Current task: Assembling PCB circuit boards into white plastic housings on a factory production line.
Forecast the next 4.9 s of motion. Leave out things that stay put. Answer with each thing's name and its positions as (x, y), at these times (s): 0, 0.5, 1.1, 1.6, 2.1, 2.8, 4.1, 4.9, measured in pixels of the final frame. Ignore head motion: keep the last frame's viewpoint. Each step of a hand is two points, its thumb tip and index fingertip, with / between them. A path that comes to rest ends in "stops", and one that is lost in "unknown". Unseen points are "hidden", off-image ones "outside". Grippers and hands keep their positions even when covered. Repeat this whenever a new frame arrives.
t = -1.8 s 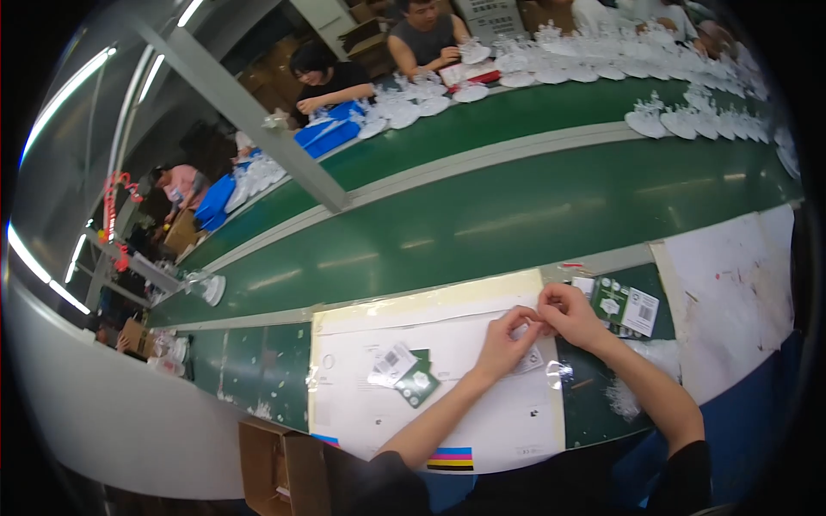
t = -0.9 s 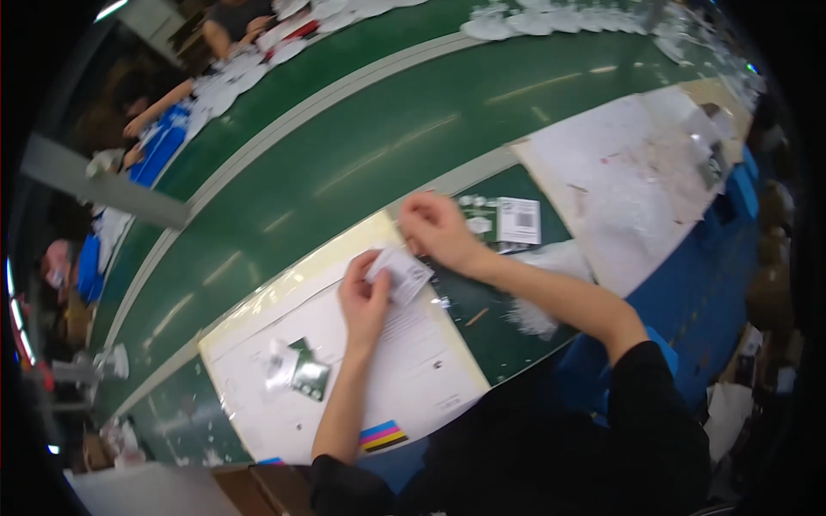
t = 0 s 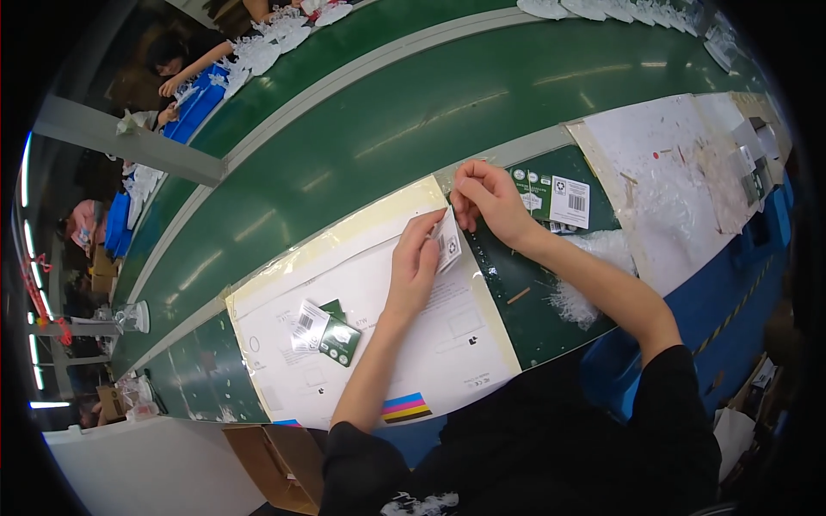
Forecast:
green and white hang tag with clear plastic loop: (445, 241) (427, 232) (421, 234) (408, 229) (413, 226) (434, 207) (460, 250) (448, 239)
left hand: (437, 242)/(438, 214) (434, 237)/(432, 222) (428, 236)/(423, 220) (410, 231)/(387, 202) (414, 231)/(386, 199) (387, 226)/(388, 207) (445, 235)/(443, 227) (436, 222)/(429, 216)
right hand: (458, 181)/(459, 190) (458, 176)/(459, 186) (455, 182)/(450, 181) (450, 185)/(442, 183) (456, 176)/(449, 176) (459, 172)/(450, 171) (455, 198)/(452, 195) (456, 192)/(455, 191)

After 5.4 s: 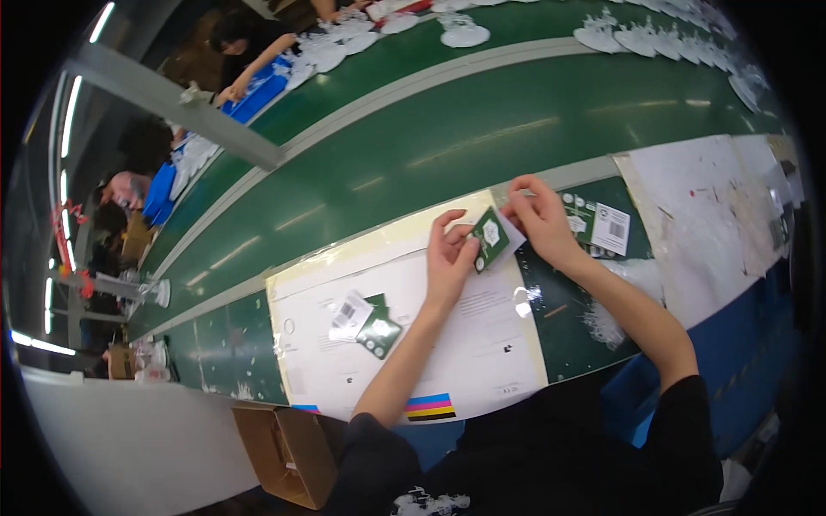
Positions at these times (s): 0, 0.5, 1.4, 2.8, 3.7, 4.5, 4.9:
green and white hang tag with clear plastic loop: (493, 239) (469, 242) (479, 242) (481, 223) (464, 226) stops
left hand: (478, 239)/(462, 210) (456, 231)/(438, 215) (480, 244)/(467, 223) (484, 233)/(477, 218) (468, 236)/(465, 231) stops
right hand: (513, 196)/(509, 194) (509, 208)/(506, 209) (509, 211)/(507, 208) (509, 207)/(507, 202) (500, 211)/(498, 204) (479, 220)/(478, 219) (477, 223)/(478, 222)

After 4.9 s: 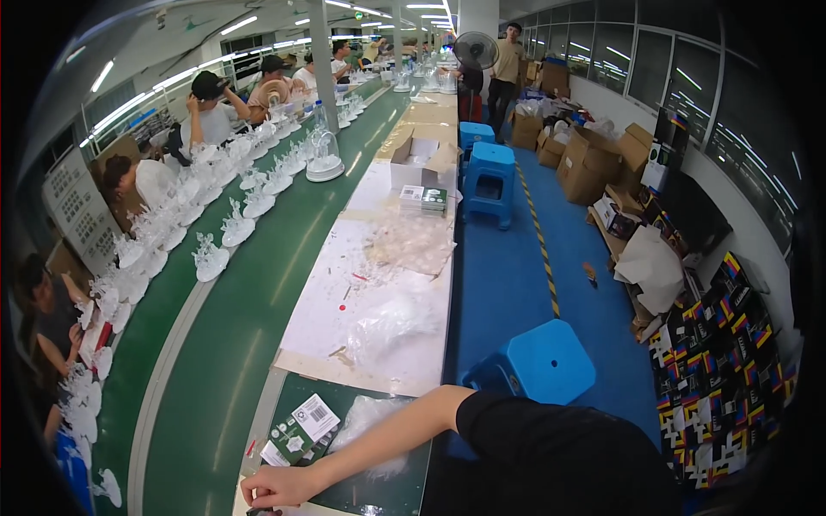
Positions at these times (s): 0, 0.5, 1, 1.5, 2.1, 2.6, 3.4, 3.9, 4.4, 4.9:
green and white hang tag with clear plastic loop: (263, 512) hidden hidden hidden hidden hidden hidden outside (282, 510) (276, 502)
left hand: (268, 514)/(265, 508) (268, 513)/(268, 511) outside/(263, 513) (256, 515)/(253, 511) outside/(256, 512) outside/(258, 507) outside/(263, 514) (268, 512)/(259, 509) (287, 502)/(275, 492) (281, 497)/(267, 488)
right hand: (257, 503)/(259, 502) (257, 504)/(259, 502) (250, 496)/(251, 495) (247, 505)/(246, 504) (245, 507)/(241, 503) (249, 510)/(247, 508) (254, 509)/(254, 507) (254, 492)/(252, 490) (269, 491)/(268, 490) (264, 480)/(261, 479)

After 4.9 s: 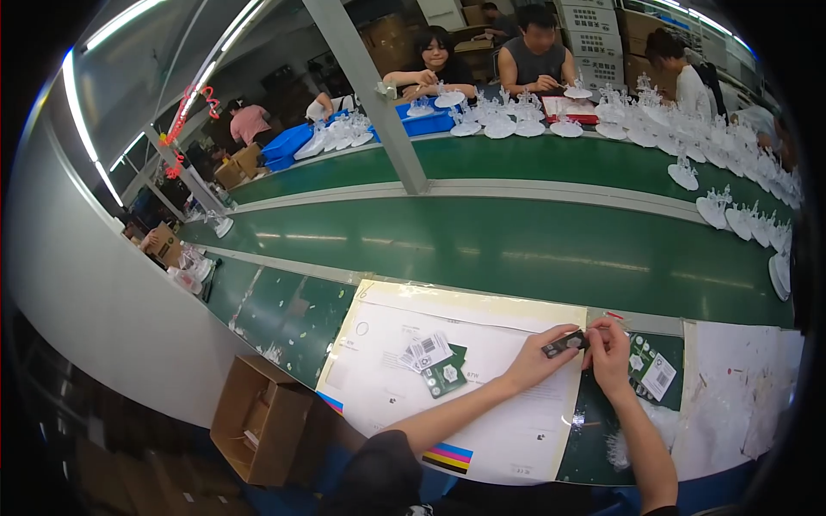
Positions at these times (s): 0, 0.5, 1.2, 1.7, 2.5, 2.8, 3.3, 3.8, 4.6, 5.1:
green and white hang tag with clear plastic loop: (565, 344) (562, 345) (560, 341) (559, 336) (569, 356) (575, 372) (576, 366) (564, 374) (548, 376) (543, 366)
left hand: (574, 350)/(579, 335) (568, 349)/(575, 338) (566, 348)/(568, 340) (565, 339)/(563, 317) (560, 351)/(574, 322) (579, 355)/(584, 332) (577, 356)/(584, 340) (577, 350)/(580, 344) (557, 344)/(562, 342) (551, 339)/(553, 337)
right hand: (590, 333)/(589, 329) (589, 333)/(588, 331) (596, 328)/(596, 324) (604, 320)/(601, 322) (592, 329)/(589, 323) (595, 332)/(591, 328) (597, 331)/(593, 326) (590, 334)/(591, 331) (571, 346)/(574, 344) (569, 344)/(573, 344)

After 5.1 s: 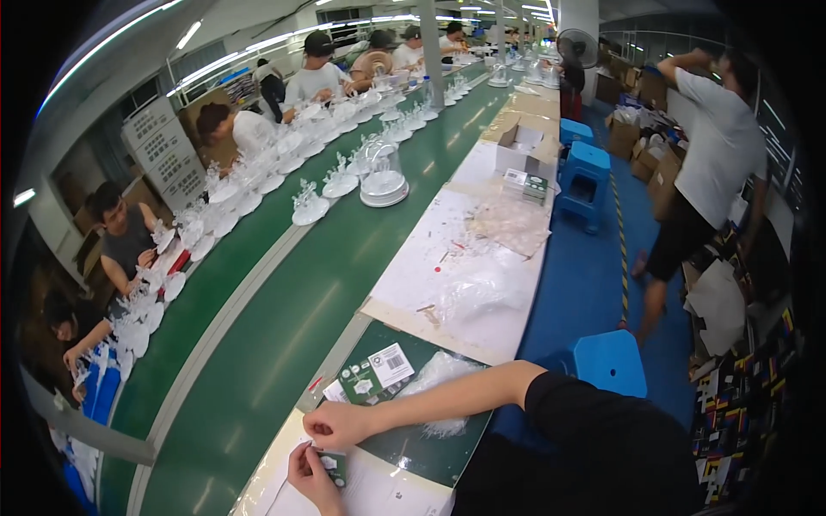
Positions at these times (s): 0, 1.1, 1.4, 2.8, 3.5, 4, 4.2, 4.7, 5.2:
green and white hang tag with clear plastic loop: (330, 467) (347, 462) (351, 463) (351, 455) (351, 456) (347, 444) (338, 449) (317, 370) (274, 336)
left hand: (309, 449)/(310, 444) (322, 443)/(325, 438) (329, 438)/(330, 433) (328, 431)/(329, 428) (328, 432)/(329, 429) (323, 427)/(322, 421) (301, 439)/(307, 427) (304, 435)/(314, 424) (326, 436)/(324, 427)
right hand: (318, 440)/(321, 434) (325, 443)/(327, 433) (331, 434)/(333, 427) (332, 419)/(330, 415) (331, 421)/(329, 417) (330, 412)/(332, 410) (321, 413)/(322, 409) (291, 331)/(294, 332) (243, 300)/(244, 301)

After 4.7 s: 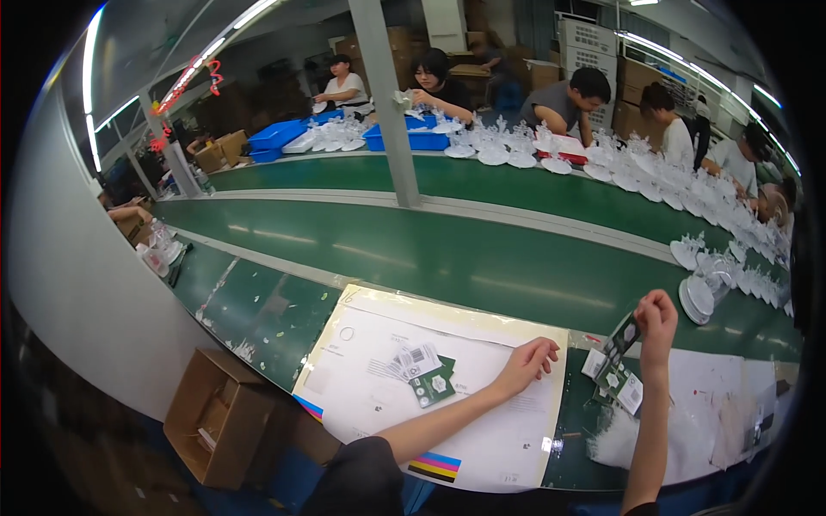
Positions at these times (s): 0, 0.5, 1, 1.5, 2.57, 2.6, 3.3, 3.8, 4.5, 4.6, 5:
green and white hang tag with clear plastic loop: (623, 335) (640, 290) (666, 314) (699, 295) (700, 262) (700, 262) (695, 264) (686, 266) (685, 257) (685, 255) (684, 248)
left hand: (546, 345)/(556, 350) (554, 364)/(559, 360) (546, 368)/(549, 364) (676, 283)/(677, 268) (705, 245)/(706, 237) (704, 246)/(706, 238) (700, 251)/(699, 245) (699, 253)/(699, 245) (694, 247)/(694, 243) (693, 247)/(693, 241) (648, 292)/(652, 262)
right hand: (645, 301)/(645, 303) (650, 251)/(649, 251) (677, 277)/(678, 277) (704, 266)/(705, 265) (708, 243)/(708, 243) (708, 244)/(707, 244) (702, 253)/(702, 253) (700, 250)/(696, 253) (695, 241)/(687, 243) (694, 241)/(687, 244) (716, 294)/(716, 282)

